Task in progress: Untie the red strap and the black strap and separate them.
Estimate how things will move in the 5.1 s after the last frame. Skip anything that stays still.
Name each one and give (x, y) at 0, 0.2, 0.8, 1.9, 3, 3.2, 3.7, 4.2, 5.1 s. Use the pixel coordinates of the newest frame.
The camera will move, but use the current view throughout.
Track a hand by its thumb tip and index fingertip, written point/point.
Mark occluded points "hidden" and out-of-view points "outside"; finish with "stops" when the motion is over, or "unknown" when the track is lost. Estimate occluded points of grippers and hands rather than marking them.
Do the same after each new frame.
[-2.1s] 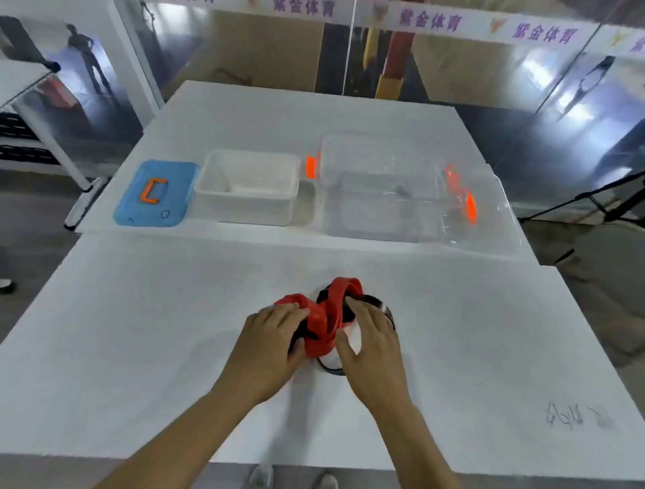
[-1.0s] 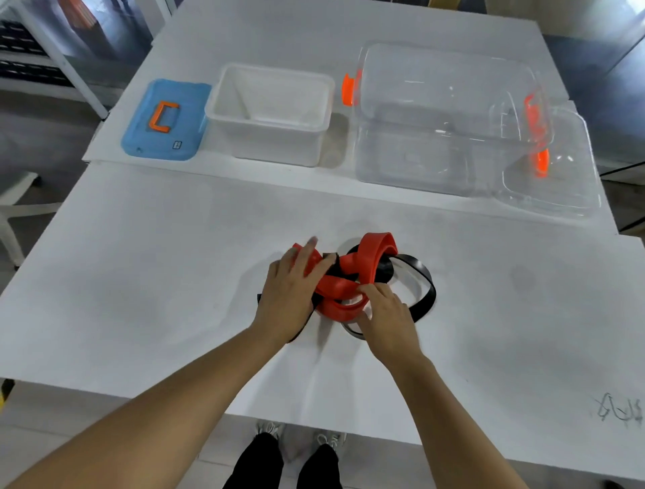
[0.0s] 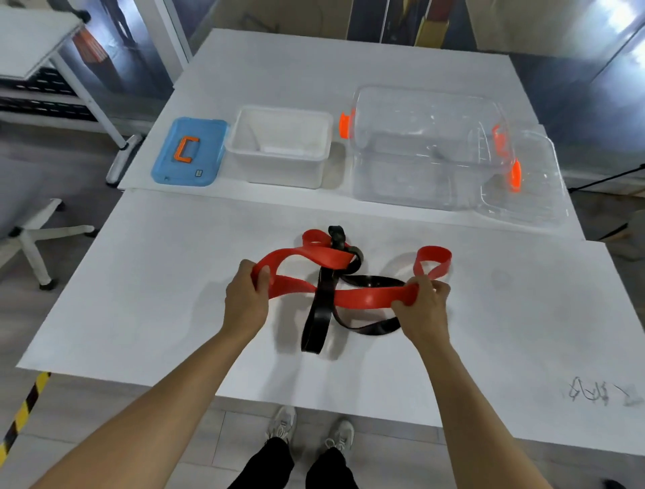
red strap: (341, 282) (334, 280) (331, 312) (342, 329) (300, 280) (292, 293) (282, 290) (289, 292) (294, 292)
black strap: (338, 292) (335, 288) (330, 292) (345, 282) (374, 274) (358, 302) (368, 308) (370, 312) (366, 306)
left hand: (264, 265)/(262, 278) (241, 280)/(250, 293) (276, 337)/(273, 333) (283, 371)/(295, 358) (194, 293)/(211, 283) (212, 311)/(222, 299) (319, 312)/(324, 272) (326, 311)/(329, 308) (318, 335)/(313, 311)
right hand: (403, 304)/(408, 285) (409, 304)/(413, 284) (401, 342)/(408, 337) (318, 298)/(328, 282) (408, 265)/(408, 259) (403, 312)/(401, 284) (413, 325)/(399, 286) (395, 338)/(388, 328) (384, 300)/(392, 270)

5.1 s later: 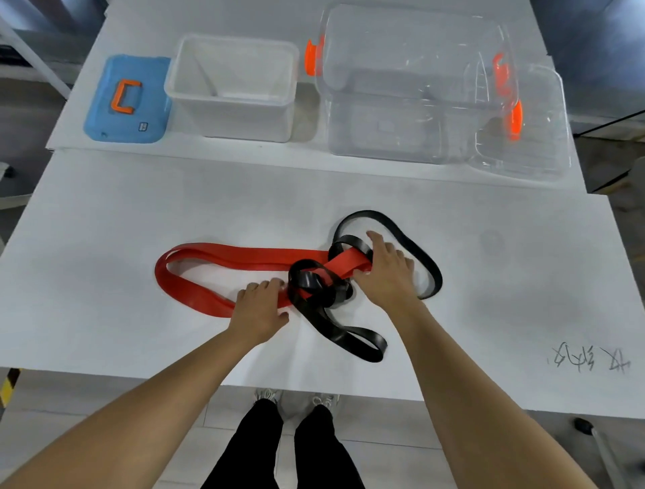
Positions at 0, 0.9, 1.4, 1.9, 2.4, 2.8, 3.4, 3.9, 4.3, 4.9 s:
red strap: (257, 267) (271, 269) (268, 277) (259, 268) (260, 277) (273, 285) (274, 285) (260, 277) (222, 267) (204, 250)
black strap: (338, 284) (338, 284) (353, 286) (400, 286) (419, 282) (415, 260) stops
left hand: (286, 313)/(281, 286) (279, 280)/(272, 274) (251, 291)/(251, 273) (197, 255)/(188, 242) (272, 300)/(252, 283) (282, 301)/(278, 270) (270, 288)/(255, 255) (242, 259)/(233, 252) (180, 250)/(165, 248) (191, 297)/(170, 254)
right hand: (359, 272)/(369, 237) (340, 269)/(351, 263) (339, 287)/(345, 267) (442, 272)/(450, 266) (444, 276)/(459, 249) (386, 295)/(394, 267) (347, 288)/(356, 254) (322, 279)/(331, 242) (293, 280)/(298, 245) (303, 306)/(307, 272)

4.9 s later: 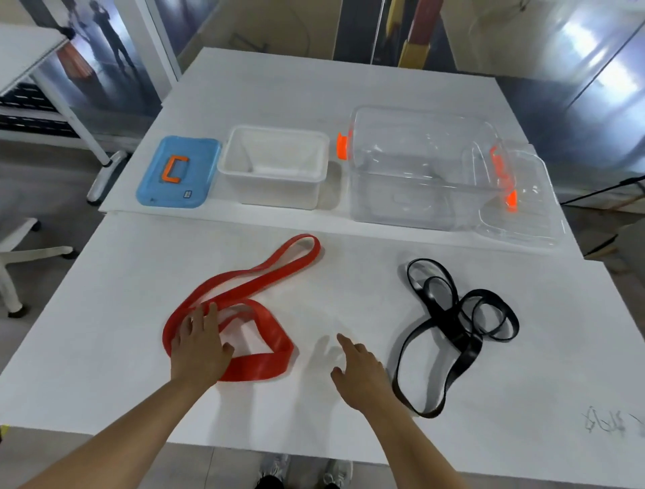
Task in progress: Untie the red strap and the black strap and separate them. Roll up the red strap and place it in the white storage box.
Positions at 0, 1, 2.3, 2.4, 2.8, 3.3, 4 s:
red strap: (242, 308) (239, 329) (323, 312) (336, 288) (424, 168) outside (342, 105)
left hand: (227, 353)/(210, 311) (292, 416)/(294, 393) (321, 258)/(308, 238) (321, 221)/(300, 206) (349, 75)/(353, 64) unknown
right hand: (338, 365)/(340, 330) (300, 343)/(294, 364) (389, 306)/(378, 307) (391, 253)/(395, 258) outside outside (365, 99)/(354, 24)

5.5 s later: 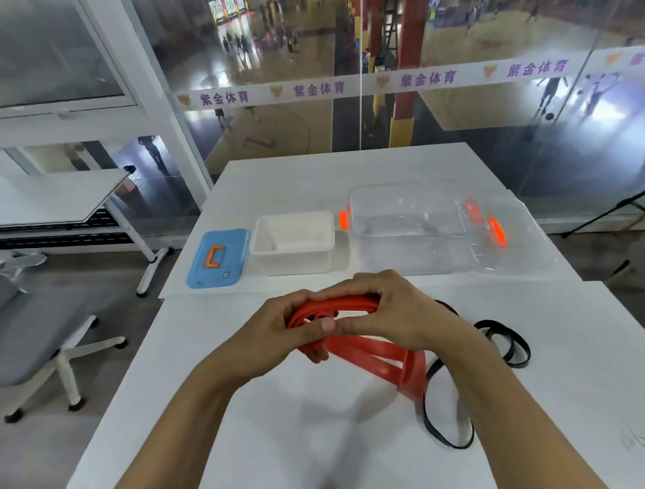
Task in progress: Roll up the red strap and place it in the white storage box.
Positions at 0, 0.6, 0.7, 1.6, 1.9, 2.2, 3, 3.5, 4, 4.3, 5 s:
red strap: (338, 323) (332, 324) (331, 326) (318, 312) (318, 317) (321, 331) (326, 293) (323, 314) (327, 272) (326, 265) (325, 301)
left hand: (332, 322)/(338, 310) (321, 314)/(327, 309) (321, 316)/(327, 313) (312, 282)/(313, 282) (322, 303)/(333, 303) (324, 324)/(329, 313) (320, 278)/(329, 277) (337, 302)/(337, 288) (335, 254)/(331, 243) (321, 238)/(327, 242) (338, 291)/(335, 270)
right hand: (333, 326)/(316, 295) (330, 322)/(312, 291) (330, 322)/(315, 293) (296, 335)/(318, 268) (313, 331)/(310, 282) (319, 338)/(302, 282) (308, 313)/(326, 258) (317, 331)/(293, 262) (320, 310)/(316, 223) (305, 303)/(332, 224) (328, 322)/(302, 251)

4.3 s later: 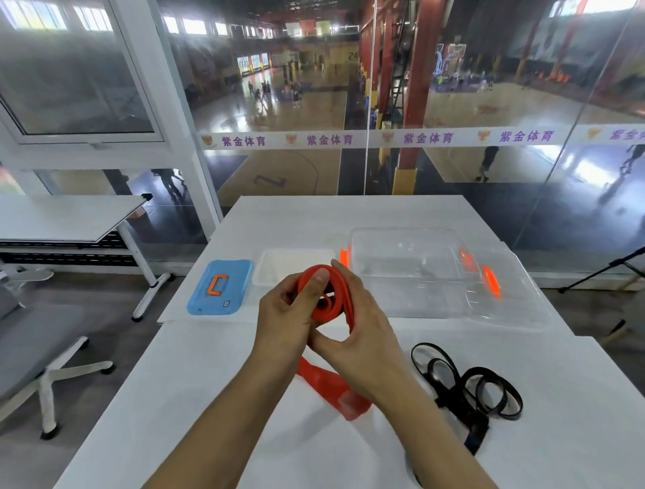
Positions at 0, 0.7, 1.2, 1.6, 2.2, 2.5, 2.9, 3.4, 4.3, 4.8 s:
red strap: (326, 295) (322, 328) (329, 295) (330, 289) (317, 334) (326, 312) (322, 297) (328, 319) (326, 314) (333, 310)
left hand: (323, 271)/(327, 275) (334, 318)/(333, 301) (329, 278)/(328, 271) (325, 270)/(328, 271) (337, 322)/(338, 306) (335, 306)/(334, 287) (322, 278)/(319, 274) (320, 308)/(327, 301) (327, 301)/(321, 283) (330, 293)/(327, 295)
right hand: (304, 328)/(333, 259) (323, 348)/(305, 281) (313, 325)/(328, 259) (311, 308)/(337, 260) (323, 360)/(300, 289) (322, 347)/(318, 265) (302, 334)/(333, 260) (316, 346)/(321, 273) (319, 353)/(323, 289) (309, 339)/(338, 277)

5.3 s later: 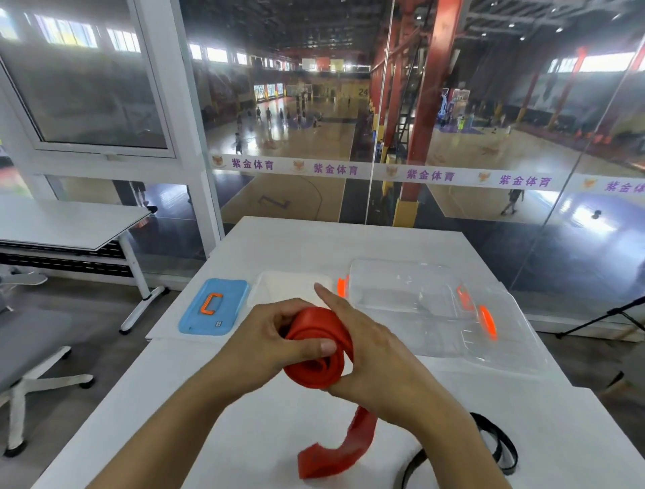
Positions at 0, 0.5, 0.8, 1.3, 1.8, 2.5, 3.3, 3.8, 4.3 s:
red strap: (316, 350) (326, 324) (322, 346) (315, 358) (321, 347) (316, 391) (319, 356) (317, 378) (314, 361)
left hand: (334, 343)/(330, 315) (327, 300)/(322, 298) (319, 324)/(323, 327) (326, 351)/(320, 333) (322, 328)/(314, 323) (322, 368)/(325, 354) (316, 331)/(312, 326) (324, 361)/(324, 352) (319, 332)/(319, 327)
right hand: (322, 379)/(316, 283) (295, 357)/(337, 283) (300, 384)/(320, 307) (319, 400)/(310, 311) (299, 393)/(335, 307) (317, 435)/(306, 346) (297, 392)/(336, 311) (319, 424)/(313, 336) (323, 400)/(324, 317)

